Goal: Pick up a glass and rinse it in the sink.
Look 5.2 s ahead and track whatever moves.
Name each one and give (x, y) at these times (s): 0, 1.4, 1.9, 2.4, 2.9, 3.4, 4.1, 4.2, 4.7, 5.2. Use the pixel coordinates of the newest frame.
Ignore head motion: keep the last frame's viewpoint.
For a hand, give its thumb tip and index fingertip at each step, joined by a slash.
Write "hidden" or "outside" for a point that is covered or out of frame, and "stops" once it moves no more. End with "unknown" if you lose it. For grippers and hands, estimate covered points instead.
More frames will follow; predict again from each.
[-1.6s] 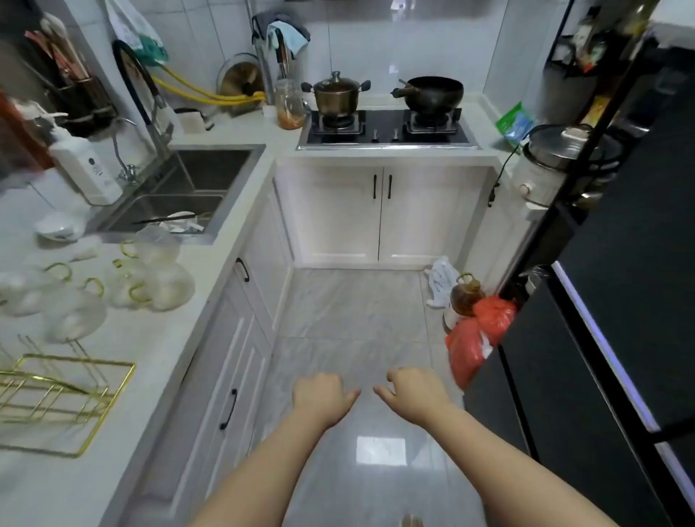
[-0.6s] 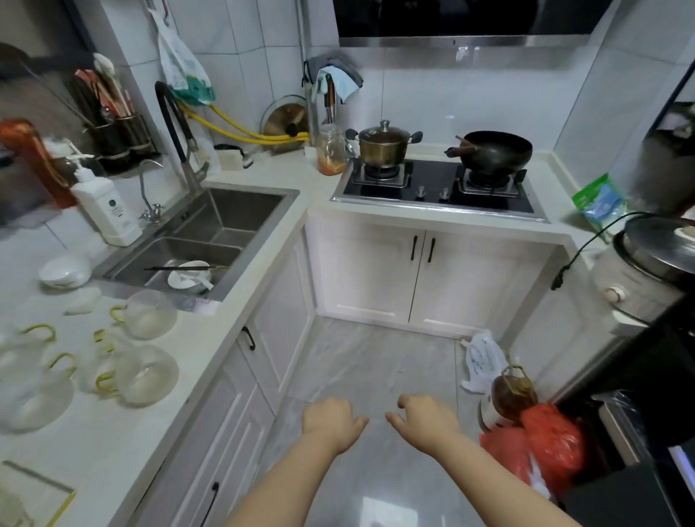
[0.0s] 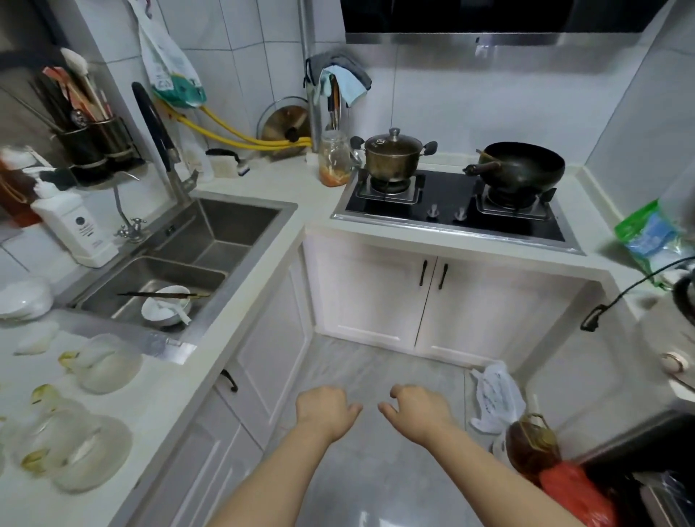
textured glass cup with gold handle: (106, 364) (106, 364) (106, 364) (106, 364) (106, 364) (106, 364) (106, 364) (106, 364) (105, 362) (103, 305)
left hand: (358, 399)/(335, 406) (346, 297)/(331, 308) (327, 270)/(314, 284) (299, 244)/(289, 261) (247, 234)/(237, 250) (209, 235)/(204, 254) (135, 301)/(99, 319) (129, 317)/(79, 339) (127, 340)/(82, 372) (122, 280)/(85, 299)
right hand: (382, 399)/(396, 395) (358, 292)/(363, 291) (337, 257)/(337, 259) (306, 236)/(301, 238) (255, 224)/(253, 225) (213, 229)/(215, 232) (159, 288)/(134, 292) (149, 300)/(121, 304) (130, 343)/(82, 348) (123, 302)/(84, 291)

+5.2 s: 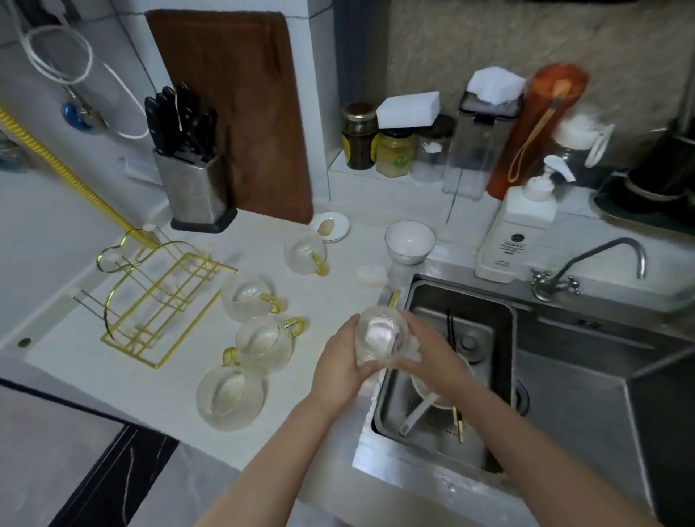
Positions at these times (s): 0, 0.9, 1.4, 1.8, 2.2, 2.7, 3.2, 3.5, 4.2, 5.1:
textured glass cup with gold handle: (382, 335) (654, 399) (631, 396) (623, 394) (638, 407) (652, 394) outside outside outside outside
left hand: (397, 360)/(372, 323) (681, 423)/(671, 375) (680, 391)/(626, 369) (675, 360)/(607, 367) outside/(620, 377) outside/(631, 353) outside/(686, 321) outside outside outside
right hand: (381, 362)/(390, 311) (686, 426)/(685, 380) (682, 384)/(657, 391) (685, 372)/(662, 370) outside/(674, 381) outside outside outside outside outside

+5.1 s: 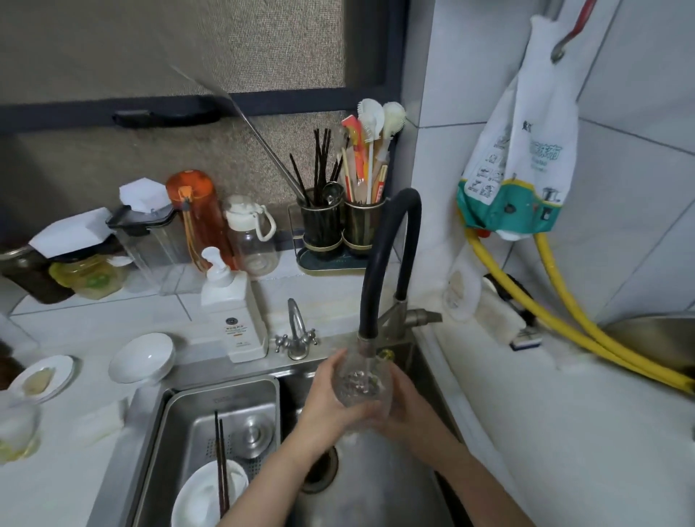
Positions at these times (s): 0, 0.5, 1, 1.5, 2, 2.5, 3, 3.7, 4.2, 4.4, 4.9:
textured glass cup with gold handle: (364, 384) (362, 396) (365, 407) (348, 403) (375, 398) (350, 397) (345, 394) (348, 400) (373, 397) (364, 406) (365, 394)
left hand: (386, 413)/(354, 352) (361, 413)/(345, 362) (362, 436)/(350, 382) (353, 406)/(335, 374) (383, 360)/(365, 363) (349, 393)/(337, 369) (350, 401)/(330, 361) (344, 395)/(329, 367) (385, 362)/(367, 366) (373, 365)/(352, 374) (387, 390)/(335, 342)
right hand: (361, 420)/(370, 365) (365, 424)/(369, 375) (368, 430)/(376, 379) (351, 405)/(350, 377) (377, 367)/(367, 385) (348, 392)/(351, 372) (346, 402)/(349, 368) (344, 396)/(347, 372) (373, 361)/(372, 390) (367, 357)/(363, 398) (375, 371)/(370, 374)

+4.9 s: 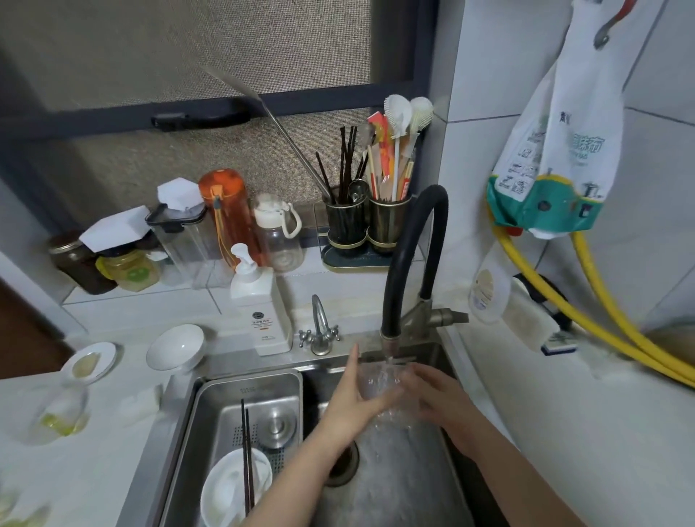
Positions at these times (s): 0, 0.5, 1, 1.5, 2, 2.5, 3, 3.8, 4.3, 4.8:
textured glass cup with gold handle: (388, 392) (394, 383) (398, 378) (381, 395) (381, 429) (359, 459) (359, 495) (335, 501) outside outside
left hand: (410, 389)/(359, 339) (414, 405)/(376, 359) (424, 395)/(384, 345) (404, 410)/(372, 368) (392, 443)/(371, 377) (355, 445)/(346, 402) (355, 477)/(352, 429) (329, 488)/(310, 454) outside outside
right hand: (398, 370)/(394, 372) (431, 356)/(429, 335) (419, 332)/(449, 315) (401, 425)/(409, 359) (392, 444)/(402, 395) (367, 453)/(387, 414) (374, 484)/(384, 442) (349, 478)/(351, 442) outside/(21, 509) outside

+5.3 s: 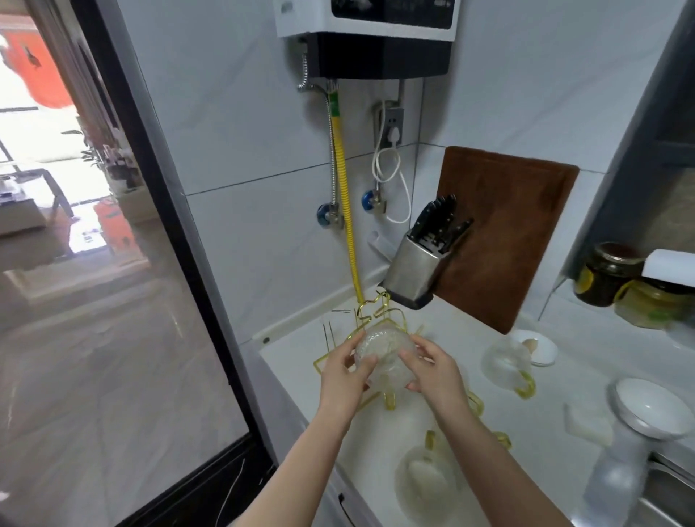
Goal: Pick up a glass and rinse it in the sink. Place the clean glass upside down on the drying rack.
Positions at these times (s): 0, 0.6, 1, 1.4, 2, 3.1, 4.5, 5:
textured glass cup with gold handle: (387, 358) (401, 347) (402, 352) (405, 352) (398, 357) (398, 357) hidden hidden
textured glass cup with gold handle: (428, 484) (428, 484) (428, 484) (428, 484) (428, 484) outside outside outside
left hand: (373, 352)/(368, 329) (395, 339)/(390, 324) (387, 349)/(385, 332) (392, 356)/(388, 334) (396, 461)/(382, 412) outside/(552, 499) outside outside
right hand: (400, 349)/(407, 333) (413, 344)/(416, 338) (411, 353)/(416, 358) (413, 355)/(417, 348) (438, 472)/(440, 443) outside outside outside

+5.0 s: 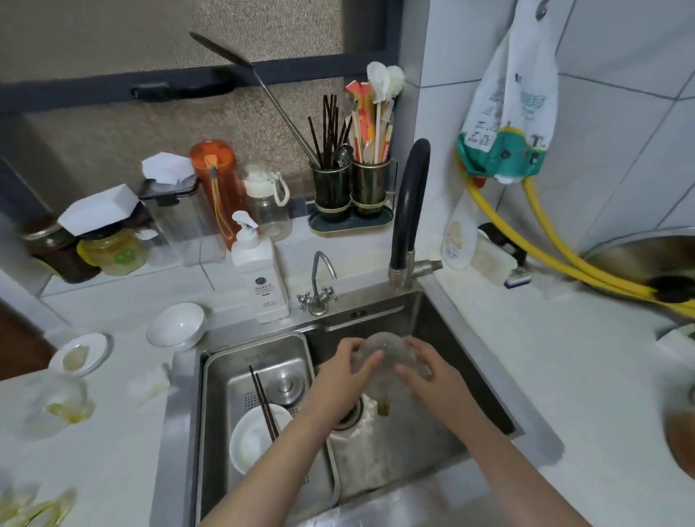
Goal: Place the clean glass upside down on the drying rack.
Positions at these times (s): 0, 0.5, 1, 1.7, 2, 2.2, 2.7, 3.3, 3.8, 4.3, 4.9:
textured glass cup with gold handle: (386, 366) (390, 356) (384, 359) (381, 345) (381, 344) (382, 342) (376, 346) (367, 359) (377, 338) (393, 345) (383, 348)
left hand: (382, 351)/(366, 340) (405, 369)/(355, 321) (419, 367)/(383, 316) (431, 326)/(392, 291) (428, 323)/(390, 286) (429, 323)/(392, 286) (424, 324)/(380, 290) (411, 345)/(378, 313) (393, 327)/(373, 294) (398, 325)/(384, 301) (410, 323)/(391, 298)
right hand: (392, 366)/(396, 339) (406, 349)/(407, 328) (415, 356)/(408, 320) (437, 267)/(436, 255) (442, 268)/(434, 264) (445, 267)/(434, 264) (440, 273)/(437, 264) (379, 371)/(389, 315) (385, 336)/(386, 298) (397, 342)/(399, 302) (393, 334)/(388, 299)

